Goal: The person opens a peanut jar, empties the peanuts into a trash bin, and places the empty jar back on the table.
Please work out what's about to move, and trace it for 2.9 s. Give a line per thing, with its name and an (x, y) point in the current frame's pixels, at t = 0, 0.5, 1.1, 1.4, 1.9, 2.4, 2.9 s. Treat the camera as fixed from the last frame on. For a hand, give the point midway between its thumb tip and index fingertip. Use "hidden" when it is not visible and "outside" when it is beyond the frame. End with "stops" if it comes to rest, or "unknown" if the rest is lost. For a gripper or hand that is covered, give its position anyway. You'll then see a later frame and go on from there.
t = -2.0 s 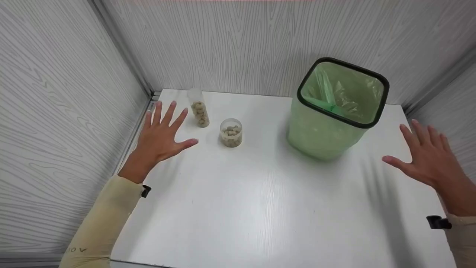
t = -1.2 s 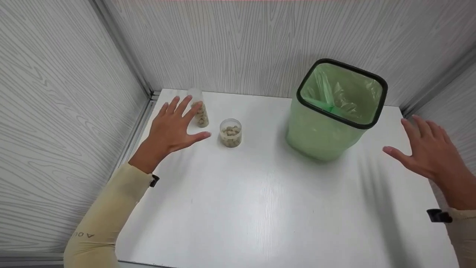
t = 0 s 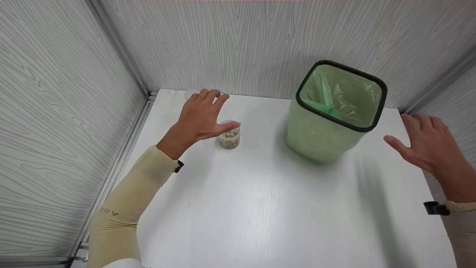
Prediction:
left hand: (230, 107) (247, 103) (268, 95) (276, 91) (287, 90) (293, 90) (297, 87)
right hand: (392, 125) (395, 119) (389, 113) (389, 107) (386, 101) (385, 97) (379, 99)

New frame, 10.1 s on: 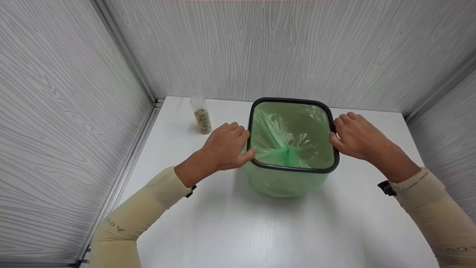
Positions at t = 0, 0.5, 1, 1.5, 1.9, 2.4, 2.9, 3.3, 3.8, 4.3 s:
left hand: (244, 142) (245, 139) (237, 128) (232, 127) (229, 129) (226, 128) (226, 132) (228, 134) stops

